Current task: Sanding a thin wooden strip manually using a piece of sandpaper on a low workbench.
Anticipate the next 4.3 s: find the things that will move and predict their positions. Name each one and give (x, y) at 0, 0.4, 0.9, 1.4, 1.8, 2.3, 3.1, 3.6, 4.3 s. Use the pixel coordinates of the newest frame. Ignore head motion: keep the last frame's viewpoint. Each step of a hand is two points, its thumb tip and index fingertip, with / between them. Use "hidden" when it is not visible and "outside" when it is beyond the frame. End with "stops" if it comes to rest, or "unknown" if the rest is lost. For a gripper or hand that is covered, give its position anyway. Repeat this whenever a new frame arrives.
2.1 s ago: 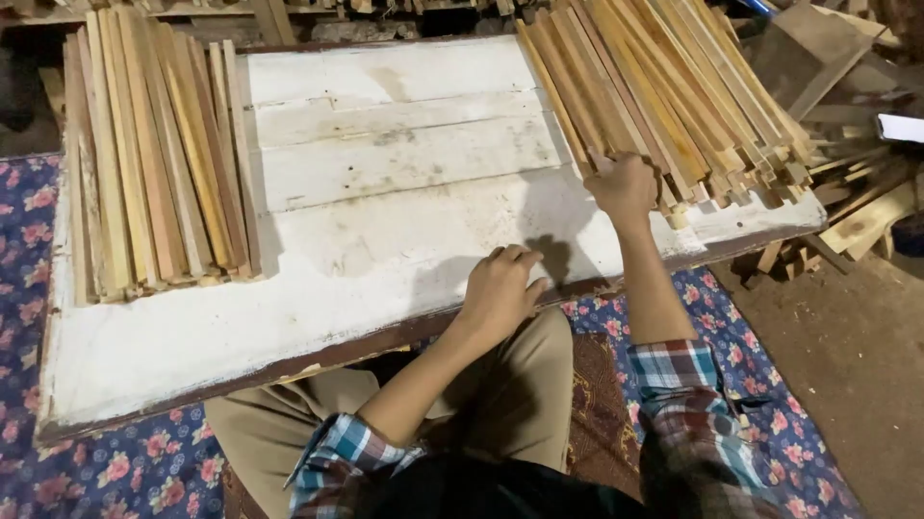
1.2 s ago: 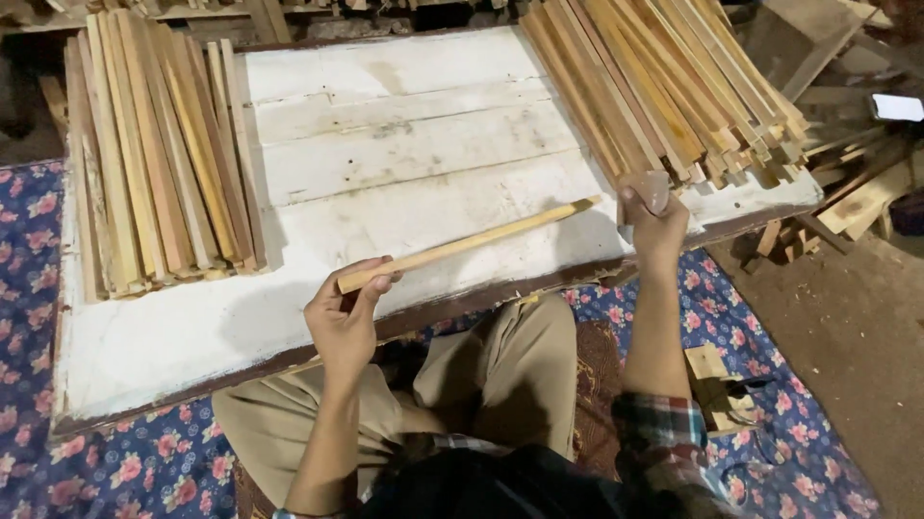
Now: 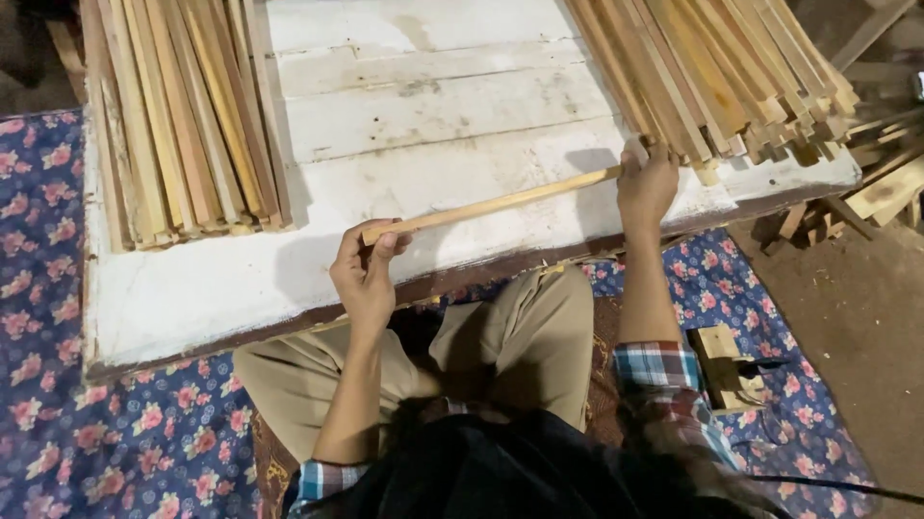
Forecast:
thin yellowish wooden strip: (505, 200) (499, 207) (499, 212) (491, 201) (483, 199) (482, 193) (489, 186) (500, 185) (506, 185)
folded piece of sandpaper: (635, 153) (597, 162) (606, 147) (548, 156) (507, 178) (527, 160) (489, 180) (406, 218) (399, 219)
right hand: (624, 155)/(644, 146) (588, 164)/(604, 162) (602, 153)/(619, 148) (544, 159)/(549, 160) (496, 174)/(502, 157) (525, 164)/(538, 166) (481, 182)/(498, 184) (390, 214)/(414, 207) (385, 219)/(396, 207)

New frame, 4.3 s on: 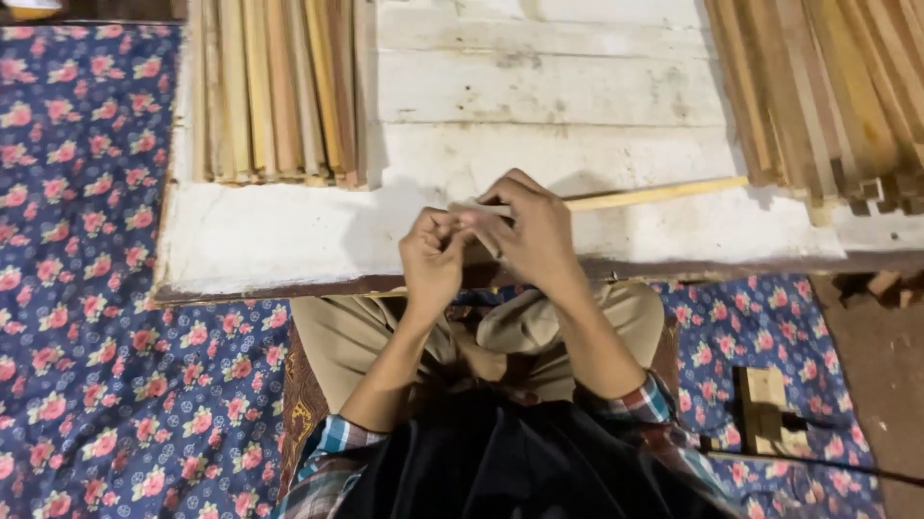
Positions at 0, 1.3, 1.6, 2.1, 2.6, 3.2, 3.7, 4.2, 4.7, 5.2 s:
folded piece of sandpaper: (481, 218) (646, 199) (745, 179) (769, 178) (742, 181) (741, 180) (679, 189) (612, 197) (569, 197) (522, 201)
left hand: (470, 228)/(462, 223) (475, 227)/(459, 217) (480, 225)/(463, 211) stops
right hand: (467, 215)/(480, 205) (638, 197)/(654, 196) (731, 175)/(757, 172) (749, 175)/(773, 189) (722, 179)/(748, 187) (724, 177)/(754, 186) (659, 186)/(679, 189) (594, 192)/(621, 199) (553, 194)/(570, 201) (507, 199)/(534, 202)

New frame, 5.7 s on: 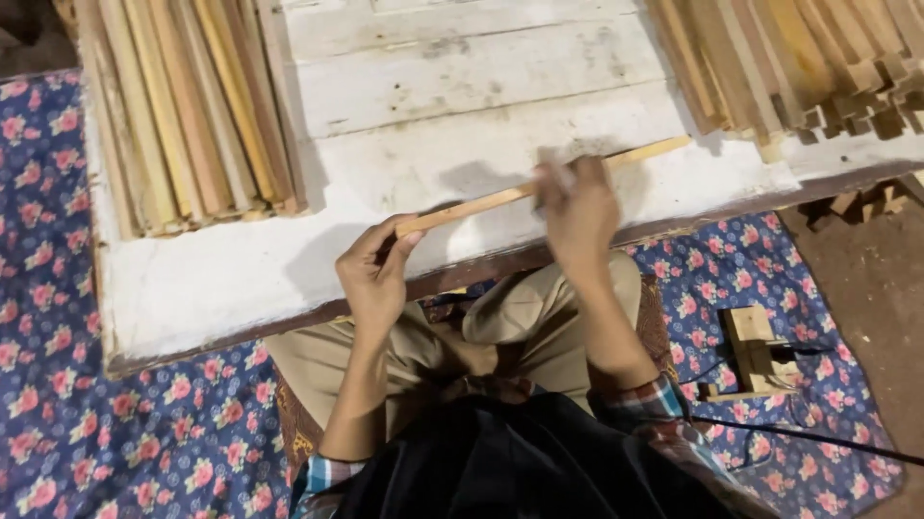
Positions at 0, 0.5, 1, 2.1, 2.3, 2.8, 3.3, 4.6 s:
folded piece of sandpaper: (553, 174) (654, 145) (716, 130) (682, 128) (684, 126) (611, 138) (498, 178) (715, 128)
left hand: (415, 232)/(412, 216) (408, 234)/(408, 220) (406, 227)/(406, 216) (409, 227)/(407, 211) (403, 226)/(397, 206) (396, 224)/(391, 209) (399, 224)/(392, 207) (387, 220)/(386, 220)
right hand: (536, 176)/(558, 177) (634, 143)/(661, 153) (684, 135)/(705, 135) (670, 128)/(693, 130) (666, 130)/(694, 128) (600, 145)/(622, 142) (485, 179)/(505, 177) (693, 132)/(717, 123)

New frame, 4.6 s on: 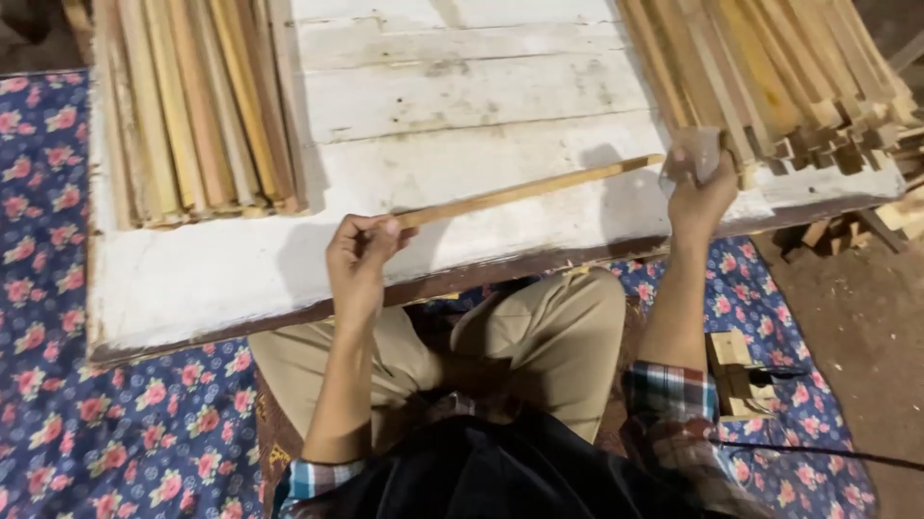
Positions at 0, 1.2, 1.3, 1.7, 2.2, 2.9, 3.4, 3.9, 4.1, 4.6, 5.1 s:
thin yellowish wooden strip: (520, 192) (555, 230) (566, 231) (576, 239) (588, 243) (557, 235) (548, 230) (543, 223) (538, 231) (506, 187) (312, 66)
folded piece of sandpaper: (692, 156) (560, 219) (618, 185) (666, 130) (670, 129) (624, 161) (605, 169) (651, 135) (633, 160) (565, 91) outside
left hand: (392, 222)/(390, 223) (481, 287)/(454, 295) (485, 296)/(459, 300) (518, 309)/(484, 322) (533, 323)/(498, 333) (472, 289)/(454, 336) (462, 285)/(441, 325) (449, 280)/(432, 318) (464, 299)/(438, 310) (456, 342)/(438, 340) (345, 195)/(343, 185)
right hand: (673, 159)/(694, 151) (550, 217)/(561, 219) (584, 185)/(603, 184) (659, 140)/(676, 145) (660, 142)/(680, 145) (613, 160)/(630, 167) (598, 170)/(613, 176) (649, 136)/(664, 141) (623, 161)/(648, 161) (552, 102)/(553, 92) (310, 10)/(337, 2)

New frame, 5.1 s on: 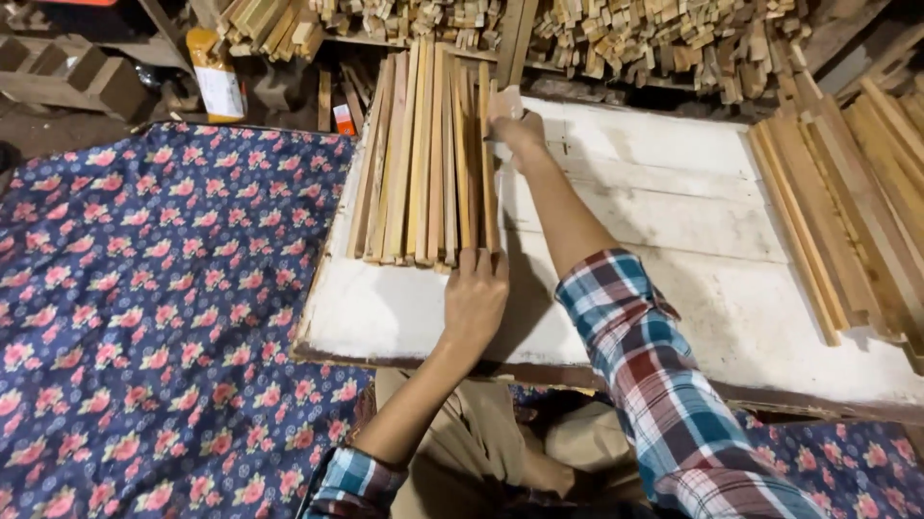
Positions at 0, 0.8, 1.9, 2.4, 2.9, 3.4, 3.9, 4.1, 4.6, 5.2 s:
thin pale wooden strip: (791, 234) (789, 212) (788, 352) (739, 339) (746, 339) (745, 336) (735, 334) (734, 333) (727, 331) (724, 328)
folded piece of sandpaper: (504, 107) (801, 289) (864, 403) (852, 318) (837, 321) (812, 318) (822, 308) (831, 311) (774, 314) (709, 314)
left hand: (494, 265)/(496, 257) (623, 379)/(622, 358) (625, 359)/(621, 348) (580, 341)/(582, 336) (591, 333)/(596, 322) (589, 336)/(597, 322) (585, 334)/(593, 322) (582, 332)/(592, 321) (584, 331)/(579, 333) (583, 327)/(581, 334)
right hand: (498, 123)/(517, 120) (798, 290)/(806, 292) (840, 388)/(842, 382) (827, 305)/(860, 309) (820, 311)/(846, 317) (795, 312)/(820, 314) (807, 306)/(839, 313) (819, 308)/(847, 313) (761, 309)/(785, 317) (693, 306)/(716, 314)

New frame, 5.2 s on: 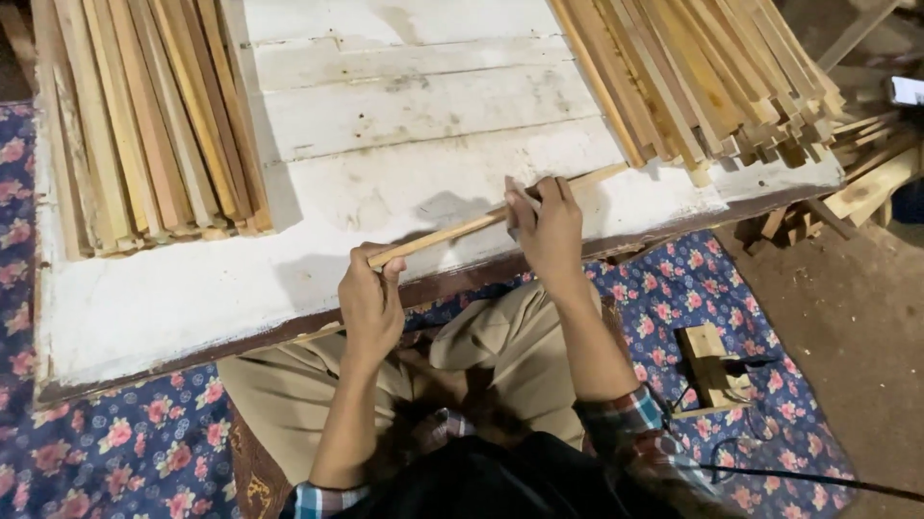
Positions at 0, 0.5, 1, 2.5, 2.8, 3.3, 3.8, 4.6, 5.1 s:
thin pale wooden strip: (498, 215) (495, 219) (503, 213) (497, 216) (501, 211) (480, 216) (467, 224) (481, 217) (481, 222)
folded piece of sandpaper: (520, 199) (507, 206) (420, 248) (502, 209) (425, 240) (512, 196) (607, 159) (590, 165) (574, 177)
left hand: (391, 254)/(394, 261) (396, 255)/(396, 261) (403, 257)/(392, 262) (377, 256)/(390, 241) (384, 260)/(388, 244) (364, 263)/(366, 271) (339, 268)/(344, 256) (353, 270)/(357, 257) (364, 274)/(365, 262)
right hand: (504, 195)/(526, 198) (496, 200)/(514, 207) (413, 242)/(431, 241) (488, 203)/(509, 204) (416, 236)/(438, 237) (492, 192)/(518, 194) (594, 158)/(619, 153) (587, 165)/(602, 168) (567, 177)/(584, 177)

